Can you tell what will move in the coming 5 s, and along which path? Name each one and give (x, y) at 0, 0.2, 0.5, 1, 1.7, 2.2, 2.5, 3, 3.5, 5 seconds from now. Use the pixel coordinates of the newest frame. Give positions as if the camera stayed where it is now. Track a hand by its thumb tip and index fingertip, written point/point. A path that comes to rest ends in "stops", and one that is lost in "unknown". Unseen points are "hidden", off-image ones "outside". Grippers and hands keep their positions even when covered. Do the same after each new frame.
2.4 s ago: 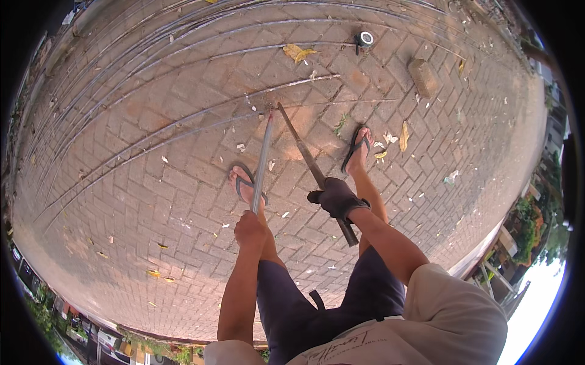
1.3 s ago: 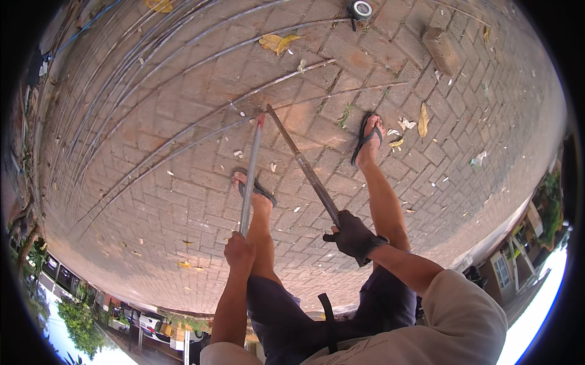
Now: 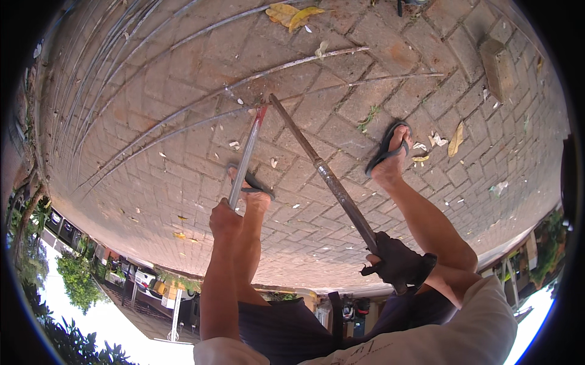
silver rebar bending tool with red head: (246, 160) (246, 159) (249, 156) (301, 230) (126, 160) (275, 117) (339, 129) (337, 152) (326, 170) (341, 159)
rusty brown rebar bending tool: (327, 175) (327, 172) (324, 165) (384, 187) (378, 164) (367, 139) (360, 148) stops
long thin steel rebar rod: (201, 123) (199, 123) (199, 124) (201, 107) (201, 107) (201, 107) (201, 107) (201, 107) (192, 113) (217, 124)
left hand: (234, 215)/(229, 207) (235, 214)/(229, 206) (246, 208)/(240, 204) (318, 257)/(313, 254) (144, 174)/(142, 175) (293, 130)/(290, 127) (306, 147)/(311, 126) (161, 129)/(159, 123) (176, 119)/(175, 113) (190, 128)/(187, 127)
right hand: (368, 258)/(377, 249) (361, 263)/(372, 253) (357, 252)/(371, 234) (382, 284)/(393, 277) (346, 220)/(366, 216) (333, 171)/(346, 163) (341, 173)/(335, 166) (331, 182)/(335, 180) (314, 127)/(323, 114) (329, 191)/(340, 189)

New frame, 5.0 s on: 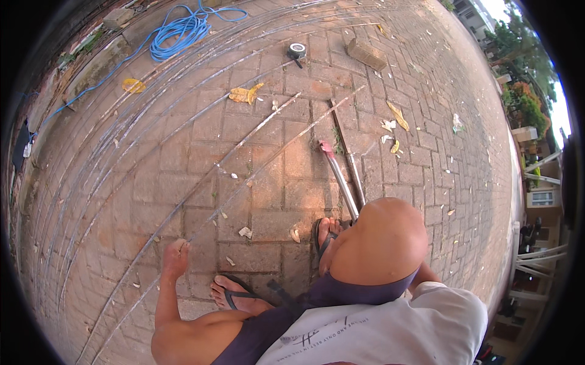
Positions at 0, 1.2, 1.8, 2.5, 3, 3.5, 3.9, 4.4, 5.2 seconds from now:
silver rebar bending tool with red head: (348, 196) (358, 210) (375, 180) (357, 138) (332, 170) (320, 189) (297, 196) (335, 166) (329, 167)
long thin steel rebar rod: (218, 211) (211, 216) (207, 203) (241, 222) (245, 225) (248, 220) (245, 219) (226, 200) (219, 201)
left hand: (188, 245)/(185, 247) (189, 243)/(187, 251) (178, 241)/(175, 241) (209, 257)/(206, 256) (215, 259)/(212, 258) (216, 257)/(214, 261) (214, 257)/(212, 262) (195, 235)/(191, 245) (194, 231)/(189, 240)
right hand: (364, 238)/(372, 231) (383, 226)/(384, 221) (398, 213)/(399, 205) (394, 145)/(408, 148) (356, 196)/(376, 195) (349, 216)/(356, 199) (316, 228)/(328, 223) (380, 204)/(369, 178) (376, 197)/(363, 181)

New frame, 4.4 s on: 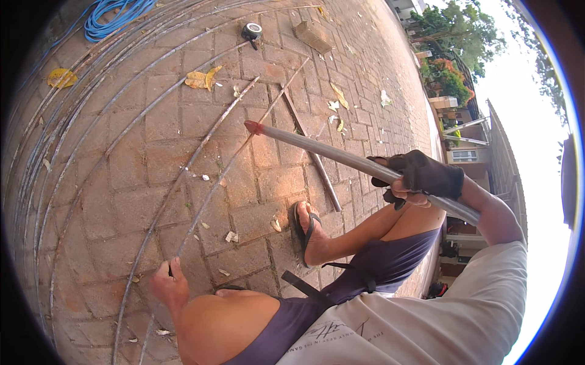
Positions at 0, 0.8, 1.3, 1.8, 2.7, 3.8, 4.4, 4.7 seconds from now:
silver rebar bending tool with red head: (356, 162) (350, 162) (353, 165) (349, 174) (351, 175) (229, 126) (322, 150) (328, 121)
rusty brown rebar bending tool: (311, 149) (311, 149) (311, 149) (311, 149) (311, 149) (311, 149) (305, 149) (326, 145)
long thin steel rebar rod: (203, 208) (189, 206) (189, 209) (188, 209) (184, 206) (206, 244) (183, 226) (183, 226)
left hand: (175, 258)/(173, 270) (171, 253)/(167, 265) (173, 255)/(168, 268) (171, 254)/(168, 270) (168, 251)/(164, 260) unknown
right hand: (395, 190)/(371, 168) (387, 184)/(364, 170) (394, 190)/(377, 183) (391, 197)/(370, 185) (384, 187)/(355, 177) (240, 89)/(220, 162) (311, 179)/(317, 166) (334, 174)/(339, 172)

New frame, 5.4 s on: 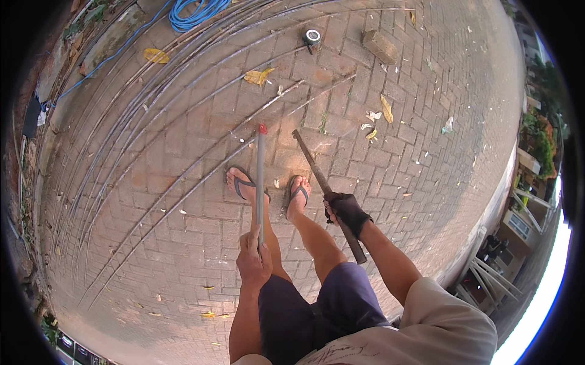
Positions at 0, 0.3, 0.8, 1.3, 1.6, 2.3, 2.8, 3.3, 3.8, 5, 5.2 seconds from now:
silver rebar bending tool with red head: (260, 187) (258, 183) (243, 173) (248, 171) (251, 169) (251, 172) (252, 174) (252, 171) (247, 171) (245, 171) (249, 167)
rusty brown rebar bending tool: (322, 180) (313, 171) (302, 162) (308, 146) (305, 146) (299, 160) (319, 160) (331, 142) (331, 142) (334, 158) (323, 156)
left hand: (263, 246)/(257, 227) (270, 245)/(268, 228) (250, 231)/(251, 215) (251, 238)/(253, 219) (255, 239)/(256, 222) (255, 238)/(250, 219) (255, 239)/(253, 220) (252, 238)/(250, 220) (247, 232)/(246, 214) (239, 223)/(245, 208) (232, 227)/(240, 214)
right hand: (325, 198)/(326, 207) (313, 189)/(319, 197) (311, 172)/(308, 176) (319, 141)/(310, 158) (316, 147)/(310, 161) (298, 174)/(303, 183) (337, 199)/(347, 189) (352, 168)/(354, 150) (349, 150)/(353, 140) (336, 182)/(336, 187) (312, 183)/(317, 187)

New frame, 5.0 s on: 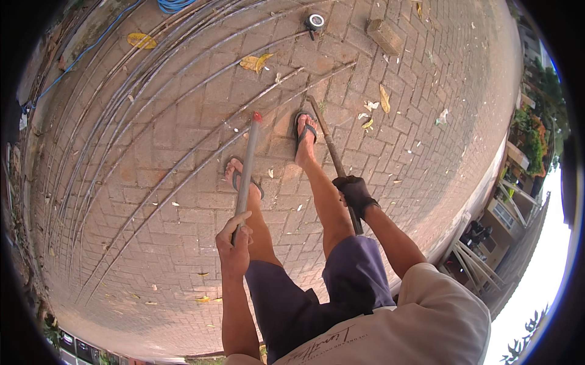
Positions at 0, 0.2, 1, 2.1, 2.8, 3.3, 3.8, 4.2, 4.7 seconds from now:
silver rebar bending tool with red head: (247, 173) (251, 169) (258, 174) (254, 174) (252, 149) (239, 178) (315, 134) (341, 140) (319, 121)
rusty brown rebar bending tool: (334, 153) (322, 147) (323, 164) (300, 171) (260, 162) (261, 170) (250, 175) (248, 167) (238, 172)
left hand: (244, 229)/(249, 212) (237, 233)/(243, 218) (244, 241)/(237, 219) (256, 236)/(255, 231) (268, 242)/(266, 235) (238, 232)/(239, 229) (327, 140)/(336, 131) (357, 127)/(360, 111) (346, 90)/(343, 70)
right hand: (336, 178)/(335, 183) (309, 175)/(313, 178) (309, 188)/(311, 185) (301, 179)/(294, 188) (248, 158)/(244, 176) (246, 174)/(245, 185) (234, 175)/(232, 186) (226, 171)/(227, 183) (215, 181)/(219, 183)

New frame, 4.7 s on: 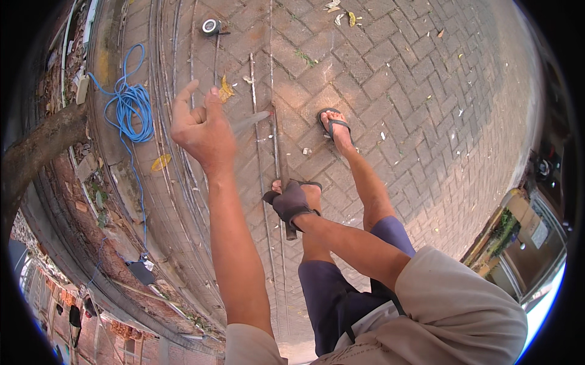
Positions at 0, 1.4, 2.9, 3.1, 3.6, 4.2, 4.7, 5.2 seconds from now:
silver rebar bending tool with red head: (238, 127) (226, 127) (226, 202) (238, 206) (240, 201) (229, 176) (219, 130) (224, 139)
rusty brown rebar bending tool: (284, 172) (325, 145) (327, 93) stops
long thin steel rebar rod: (276, 160) (276, 160) (268, 158) (268, 158) (266, 157) (263, 156) (272, 150) (272, 151)
left hand: (219, 91)/(203, 83) (202, 89)/(199, 91) (211, 196)/(198, 190) (222, 205)/(209, 199) (222, 194)/(217, 192) (211, 177)/(206, 172) (213, 113)/(205, 114) (223, 119)/(223, 119)
right hand: (273, 193)/(280, 190) (328, 168)/(337, 168) (262, 77)/(253, 72) (263, 76)/(252, 72) (259, 82)/(252, 78) (256, 81)/(250, 78) (267, 80)/(258, 77) (261, 81)/(256, 77)

